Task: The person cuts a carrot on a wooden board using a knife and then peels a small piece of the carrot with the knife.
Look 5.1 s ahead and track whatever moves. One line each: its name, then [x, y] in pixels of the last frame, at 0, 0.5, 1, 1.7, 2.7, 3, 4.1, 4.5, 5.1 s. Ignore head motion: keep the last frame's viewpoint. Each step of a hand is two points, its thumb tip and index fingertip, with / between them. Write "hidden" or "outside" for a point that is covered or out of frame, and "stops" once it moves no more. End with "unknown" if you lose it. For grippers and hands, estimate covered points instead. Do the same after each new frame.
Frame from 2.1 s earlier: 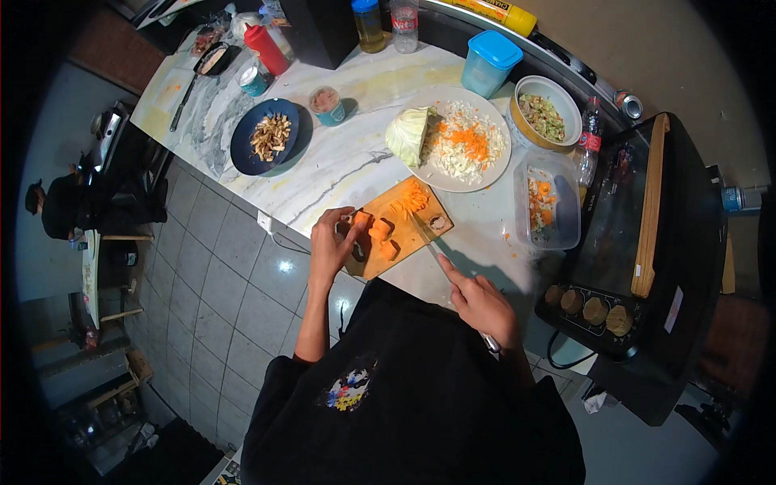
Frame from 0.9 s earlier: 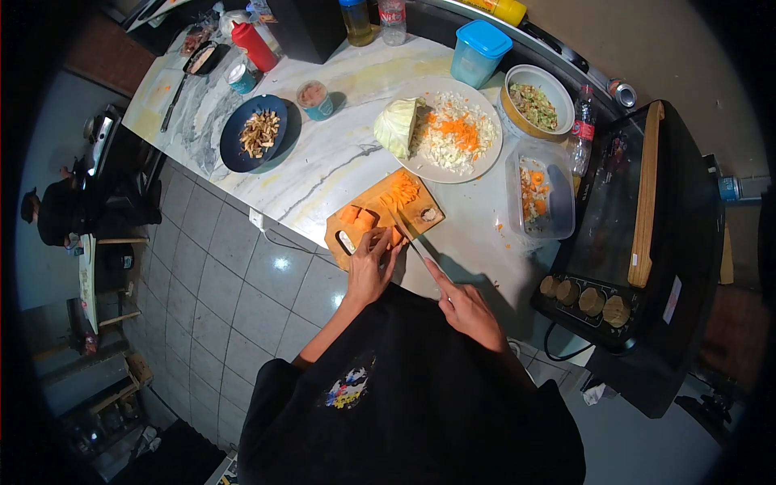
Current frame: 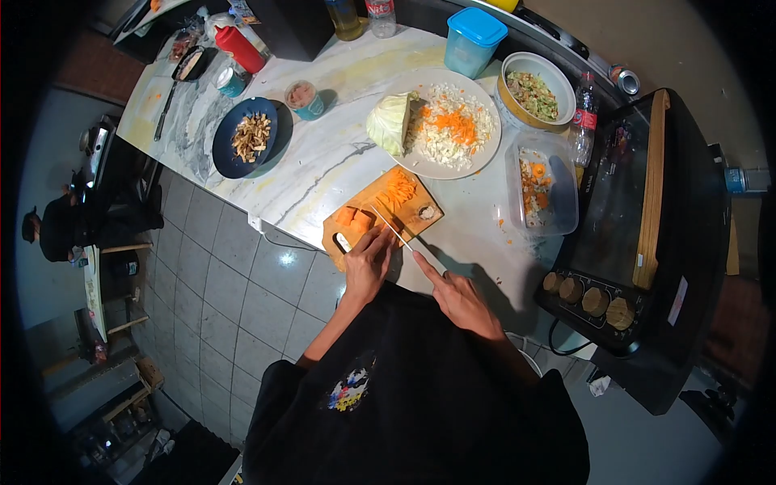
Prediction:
kitchen knife: [398, 236] [397, 234] [398, 231] [382, 212] [380, 213] [382, 211] [386, 218] [380, 214] [378, 215]
right hand: [437, 290]/[419, 252] [436, 287]/[419, 251] [446, 279]/[420, 247] [421, 258]/[402, 222] [413, 252]/[395, 215] [415, 256]/[399, 222] [416, 266]/[403, 230] stops

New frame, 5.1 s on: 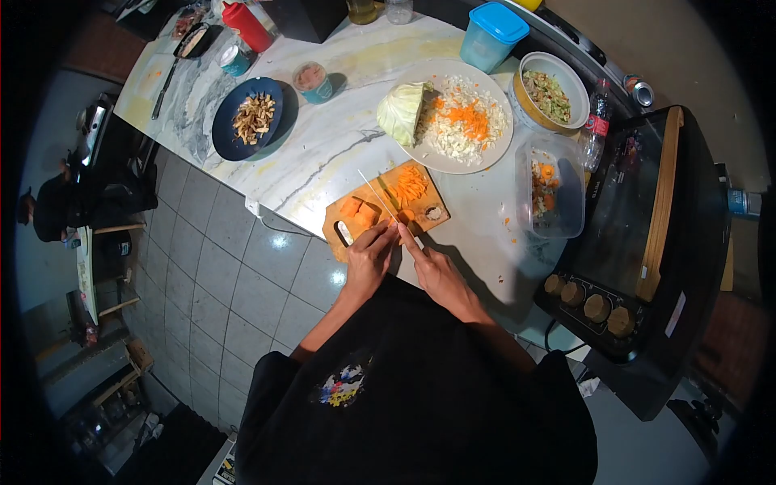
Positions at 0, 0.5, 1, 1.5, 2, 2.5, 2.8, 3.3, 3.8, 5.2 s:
kitchen knife: [384, 206] [384, 202] [387, 202] [385, 201] [384, 204] [385, 203] [386, 203] [398, 195] [398, 203] [380, 210]
right hand: [420, 261]/[406, 223] [414, 250]/[402, 212] [416, 258]/[404, 217] [411, 249]/[397, 212] [411, 257]/[398, 218] [409, 255]/[398, 215] [412, 253]/[399, 216] [422, 240]/[416, 206] [421, 252]/[417, 217] [407, 267]/[398, 229]

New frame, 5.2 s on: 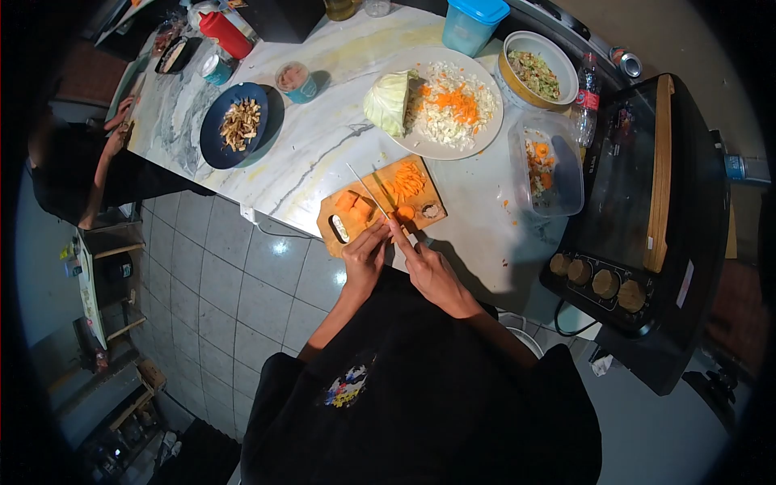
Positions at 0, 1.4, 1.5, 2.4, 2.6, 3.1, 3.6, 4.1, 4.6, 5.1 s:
kitchen knife: [376, 202] [380, 194] [380, 194] [387, 199] [392, 198] [406, 198] [415, 201] [428, 214] [436, 217] [441, 221]
carrot chunk: [386, 223] [387, 222] [386, 220] [392, 225] [396, 227] [405, 227] [404, 229] [410, 235] [419, 235] [419, 228]
left hand: [383, 238]/[387, 224] [384, 236]/[388, 223] [385, 237]/[389, 224] [389, 233]/[390, 221] [391, 232]/[393, 220] [399, 228]/[403, 218] [400, 232]/[408, 225] [403, 236]/[413, 233] [411, 236]/[421, 233] [409, 235]/[420, 228]
right hand: [409, 258]/[396, 220] [409, 248]/[396, 206] [409, 245]/[395, 203] [412, 249]/[401, 209] [413, 251]/[407, 211] [417, 255]/[418, 213] [411, 264]/[415, 230] [398, 266]/[423, 236] [401, 265]/[431, 237] [404, 265]/[436, 243]

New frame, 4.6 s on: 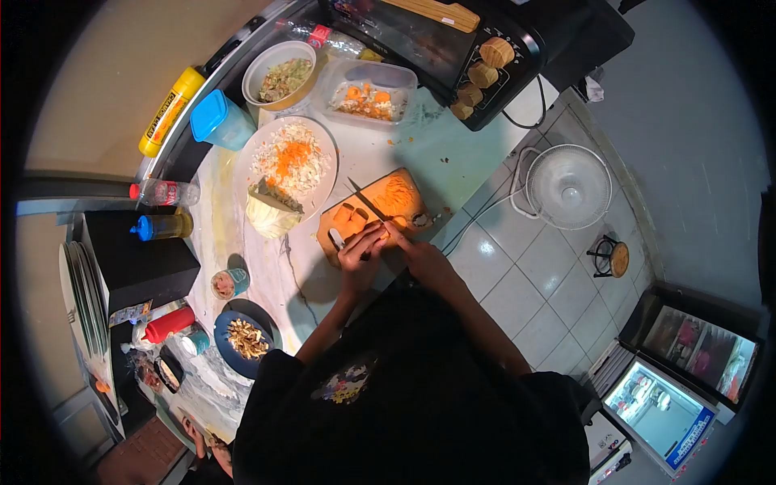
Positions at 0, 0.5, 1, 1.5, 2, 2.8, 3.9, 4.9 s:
right hand: [408, 256]/[391, 222] [405, 255]/[392, 222] [410, 259]/[401, 224] [407, 257]/[399, 224] [397, 263]/[390, 226] [395, 269]/[400, 238] [394, 255]/[398, 270] [395, 250]/[396, 257]

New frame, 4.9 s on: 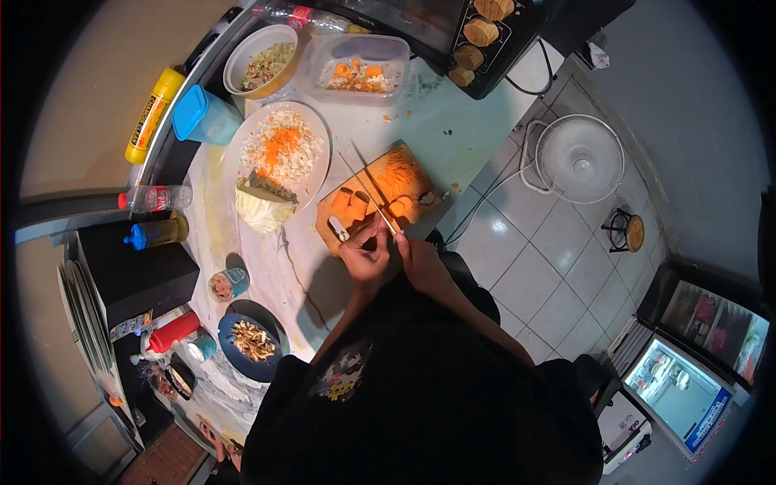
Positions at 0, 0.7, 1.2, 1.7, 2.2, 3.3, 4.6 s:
kitchen knife: [370, 198] [367, 188] [368, 187] [370, 189] [372, 191] [373, 191] [428, 175]
carrot chunk: [382, 223] [381, 216] [382, 217] [381, 216] [384, 216] [385, 217] [325, 233]
left hand: [382, 224]/[379, 212] [382, 223]/[379, 214] [382, 222]/[379, 214] [380, 223]/[377, 215] [380, 224]/[374, 213] [385, 225]/[378, 215] [384, 249]/[336, 189]
right hand: [400, 234]/[402, 242] [394, 218]/[393, 233] [392, 217]/[397, 237] [392, 218]/[392, 231] [394, 222]/[400, 241] [400, 214]/[415, 246] [467, 197]/[488, 220]

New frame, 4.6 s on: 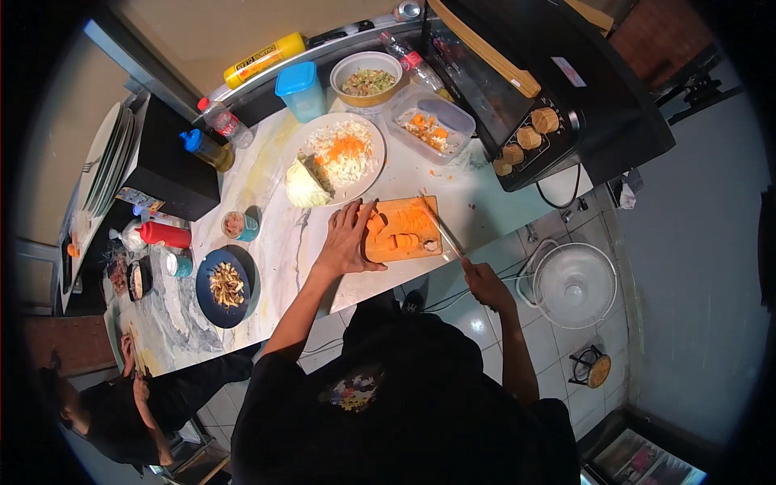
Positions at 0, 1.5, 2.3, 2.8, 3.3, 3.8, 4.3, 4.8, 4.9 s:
kitchen knife: [443, 229] [414, 193] [392, 173] [375, 140] [389, 184] [382, 143] [399, 179] [425, 231] [419, 234]
wooden cutting board: [395, 229] [351, 215] [349, 211] [350, 211] [353, 211] [357, 213] [368, 228] [379, 231] [378, 229]
pile of thin carrot strips: [415, 215] [362, 198] [360, 187] [343, 151] stops
left hand: [382, 268]/[372, 202] [329, 253]/[318, 198] [328, 247]/[313, 191] [330, 245]/[314, 193] [333, 247]/[316, 194] [338, 250]/[322, 196] [350, 263]/[334, 212] [371, 263]/[355, 218] [371, 261]/[355, 216]
right hand: [464, 259]/[472, 286] [451, 181]/[458, 178] [423, 149]/[434, 147] [410, 120]/[423, 120] [424, 162]/[437, 160] [419, 135]/[432, 137] [440, 182]/[448, 185] [445, 257]/[447, 265] [439, 262]/[441, 271]

